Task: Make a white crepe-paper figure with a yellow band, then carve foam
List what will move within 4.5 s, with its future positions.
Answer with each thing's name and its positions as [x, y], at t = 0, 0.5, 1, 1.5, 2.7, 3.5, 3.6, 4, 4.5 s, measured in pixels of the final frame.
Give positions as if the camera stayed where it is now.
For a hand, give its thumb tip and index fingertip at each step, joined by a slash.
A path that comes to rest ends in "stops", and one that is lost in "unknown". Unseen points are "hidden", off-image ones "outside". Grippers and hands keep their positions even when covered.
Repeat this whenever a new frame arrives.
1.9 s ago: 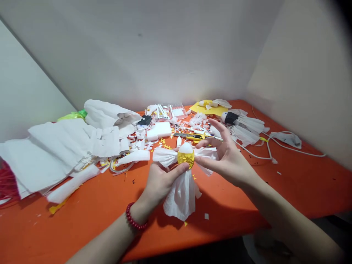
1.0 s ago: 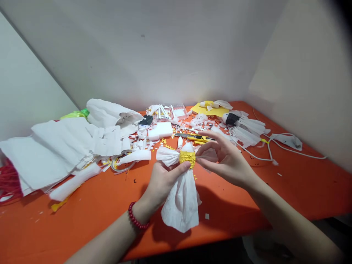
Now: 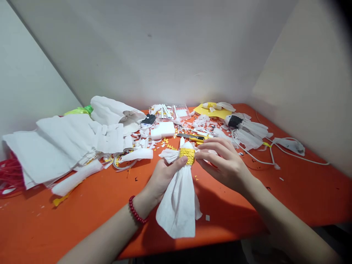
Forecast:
white crepe-paper figure with yellow band: [184, 169] [185, 169] [184, 166] [182, 168] [177, 166] [176, 154] [175, 154] [175, 156] [176, 158]
left hand: [188, 158]/[189, 153] [192, 161]/[191, 154] [190, 158]/[188, 150] [188, 159]/[187, 153] [182, 157]/[179, 155] [170, 165]/[175, 152] [169, 161]/[174, 150] [168, 163]/[174, 159] [167, 162]/[178, 154]
right hand: [202, 161]/[197, 159] [202, 161]/[198, 162] [204, 154]/[205, 139] [207, 153]/[201, 149] [189, 162]/[188, 154] [184, 150]/[184, 148] [182, 149]/[182, 147] [181, 151]/[181, 150] [184, 148]/[181, 149]

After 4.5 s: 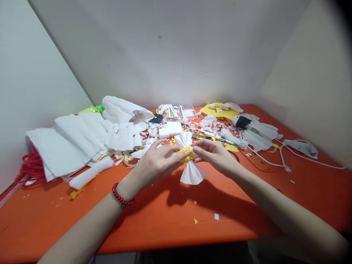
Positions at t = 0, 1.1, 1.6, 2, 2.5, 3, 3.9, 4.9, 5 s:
white crepe-paper figure with yellow band: [187, 155] [172, 157] [179, 167] [171, 157] [175, 162] [178, 165] [179, 166] [173, 168] [173, 168]
left hand: [177, 160]/[188, 152] [166, 165]/[174, 151] [174, 173]/[180, 158] [166, 164]/[169, 150] [170, 168]/[174, 155] [173, 171]/[178, 158] [179, 173]/[179, 160] [106, 170]/[102, 171] [106, 170]/[102, 171]
right hand: [195, 146]/[191, 148] [188, 150]/[190, 157] [197, 141]/[193, 145] [199, 160]/[199, 164] [200, 158]/[203, 161] [190, 143]/[191, 140] [201, 153]/[203, 159] [220, 144]/[225, 150] [219, 144]/[225, 151]

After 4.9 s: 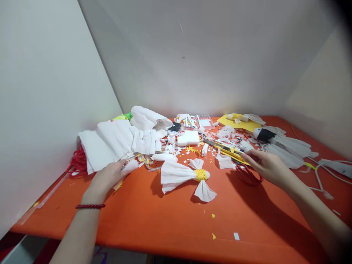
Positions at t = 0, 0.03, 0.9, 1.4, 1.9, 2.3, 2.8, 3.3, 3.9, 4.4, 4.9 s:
thin roll of white tape: [154, 164] [154, 164] [126, 153] [167, 160] [223, 170] [209, 182] [202, 188] [200, 191] [197, 166] [194, 148] [198, 151]
red-handled scissors: [244, 172] [244, 172] [244, 172] [244, 172] [244, 172] [244, 172] [244, 172] [244, 172] [244, 172] [245, 172] [221, 176]
left hand: [133, 169]/[128, 169] [133, 169]/[128, 169] [130, 149]/[127, 152] [226, 154]/[220, 161] [224, 170]/[235, 168] [219, 165]/[219, 163] [213, 166]/[209, 172] [212, 178]/[212, 178] [204, 181]/[209, 176] [204, 147]/[206, 144] [205, 145]/[204, 139]
right hand: [241, 156]/[246, 163] [241, 156]/[246, 163] [243, 155]/[249, 163] [220, 174]/[220, 151] [228, 176]/[226, 154] [232, 198]/[222, 165] [221, 191]/[215, 177] [225, 192]/[214, 185] [247, 157]/[243, 156] [256, 178]/[261, 182] [223, 187]/[214, 172]

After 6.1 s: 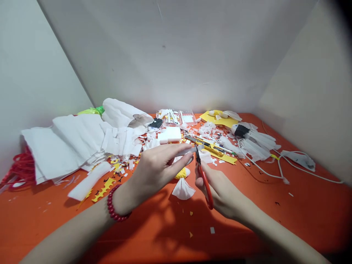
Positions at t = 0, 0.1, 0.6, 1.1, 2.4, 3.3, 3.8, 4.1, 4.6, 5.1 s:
thin roll of white tape: [181, 158] [182, 158] [181, 158] [175, 158] [151, 154] [133, 154] stops
red-handled scissors: [203, 178] [204, 179] [204, 179] [201, 178] [207, 176] [211, 168] [210, 175] stops
small piece of white tape: hidden hidden hidden [192, 147] [176, 128] [171, 125] [192, 144] [197, 150] [198, 151] [205, 152]
left hand: [189, 158]/[192, 150] [189, 158]/[192, 150] [189, 157]/[191, 152] [185, 162]/[197, 149] [164, 147]/[171, 130] [148, 161]/[169, 125] [187, 198]/[190, 141] [189, 206]/[192, 147] [193, 212]/[195, 150] [182, 173]/[183, 154]
right hand: [195, 178]/[200, 181] [195, 178]/[200, 182] [194, 178]/[202, 183] [193, 179]/[203, 186] [199, 173]/[207, 179] [213, 169]/[219, 171] [200, 155]/[195, 157] [202, 153]/[200, 157] [202, 155]/[198, 158] [204, 152]/[206, 158]

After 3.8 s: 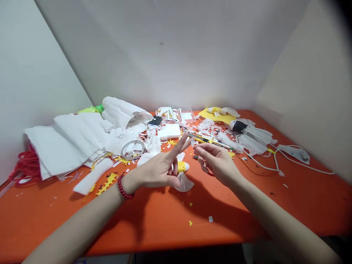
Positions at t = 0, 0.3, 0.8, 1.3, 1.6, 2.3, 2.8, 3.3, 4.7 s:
white crepe-paper figure with yellow band: [181, 168] [181, 168] [181, 168] [178, 167] [178, 166] [181, 159] [181, 159] [182, 159] [186, 157]
small piece of white tape: [190, 137] [194, 144] [195, 145] [203, 146] [190, 156] [186, 157] [186, 157] [186, 157] hidden
left hand: [186, 186]/[188, 135] [187, 194]/[191, 141] [191, 200]/[193, 144] [181, 166]/[182, 149] [180, 171]/[182, 155] [181, 165]/[179, 156] [182, 165]/[180, 156] [183, 166]/[180, 157] [179, 162]/[186, 157]
right hand: [198, 148]/[194, 151] [199, 146]/[198, 151] [199, 148]/[196, 152] [202, 146]/[204, 152] [193, 155]/[193, 159] [189, 158]/[190, 162] [189, 158]/[190, 162] [190, 158]/[191, 162] [191, 154]/[194, 151]

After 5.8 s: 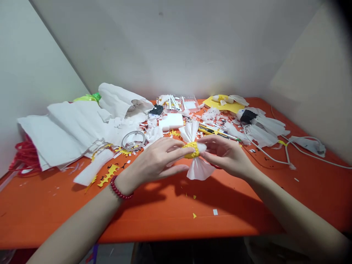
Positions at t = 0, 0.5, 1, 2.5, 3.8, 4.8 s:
left hand: [185, 167]/[192, 151] [182, 154]/[189, 148] [185, 158]/[187, 153] [186, 158]/[190, 155] [186, 160]/[188, 159] [186, 158]/[188, 155]
right hand: [203, 155]/[198, 144] [202, 156]/[199, 143] [197, 160]/[196, 149] stops

